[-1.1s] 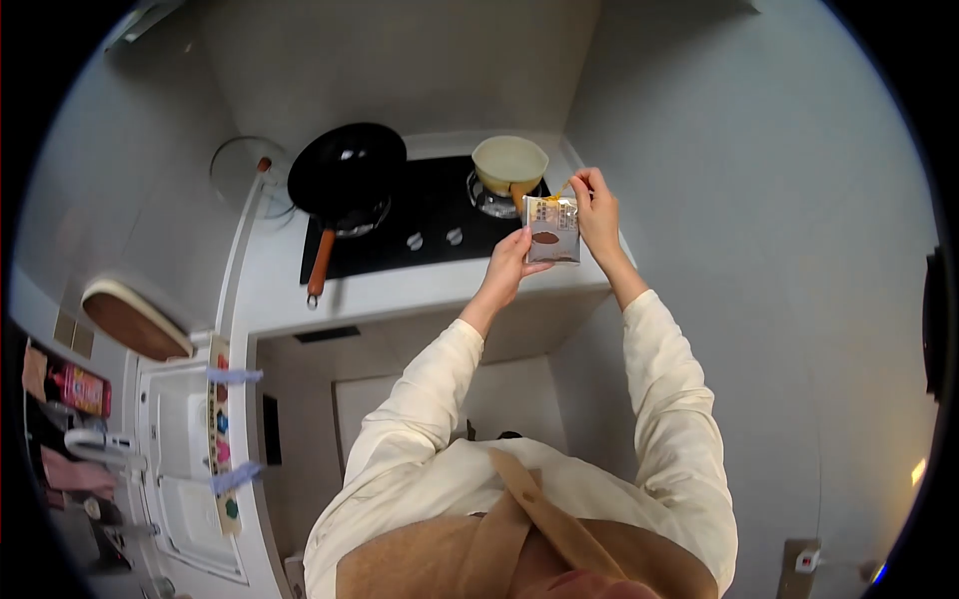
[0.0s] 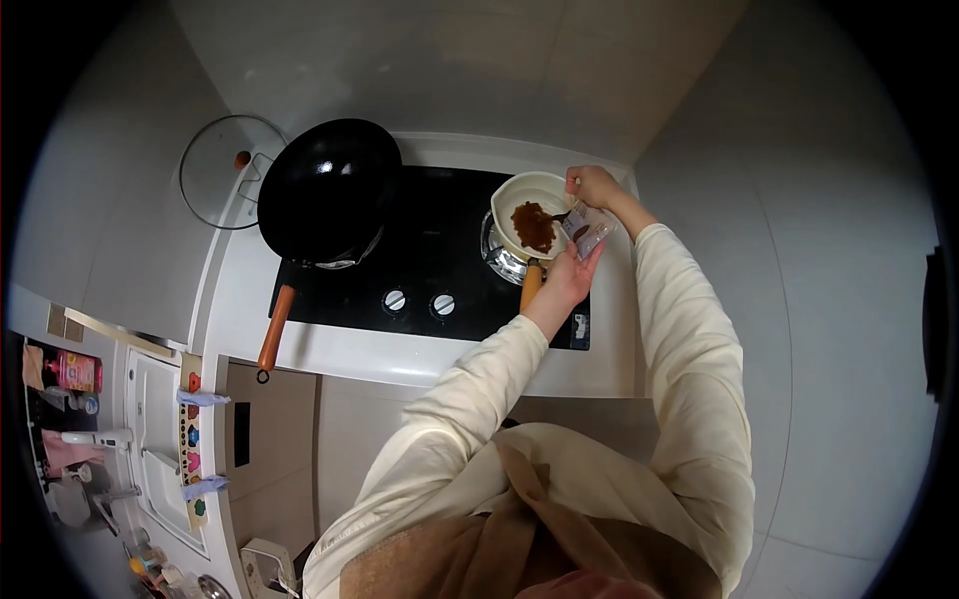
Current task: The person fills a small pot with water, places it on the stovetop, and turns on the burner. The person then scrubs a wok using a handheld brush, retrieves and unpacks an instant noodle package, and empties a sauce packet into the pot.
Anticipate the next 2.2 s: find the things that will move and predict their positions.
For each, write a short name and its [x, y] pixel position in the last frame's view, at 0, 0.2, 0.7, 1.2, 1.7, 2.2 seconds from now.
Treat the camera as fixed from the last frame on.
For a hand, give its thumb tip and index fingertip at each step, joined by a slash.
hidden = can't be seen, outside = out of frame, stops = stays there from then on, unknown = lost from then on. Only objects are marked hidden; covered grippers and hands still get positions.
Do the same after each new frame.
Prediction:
silver sauce packet: [584, 228] [588, 221] [580, 214] [571, 211] [575, 203] [573, 198]
left hand: [567, 240]/[582, 232] [572, 238]/[589, 228] [566, 231]/[583, 220] [565, 222]/[580, 208] [587, 230]/[604, 234] [547, 185]/[528, 161]
right hand: [567, 190]/[570, 186] [567, 187]/[568, 184] [549, 182]/[546, 182] [530, 175]/[525, 176] [532, 173]/[533, 173] [532, 174]/[521, 170]

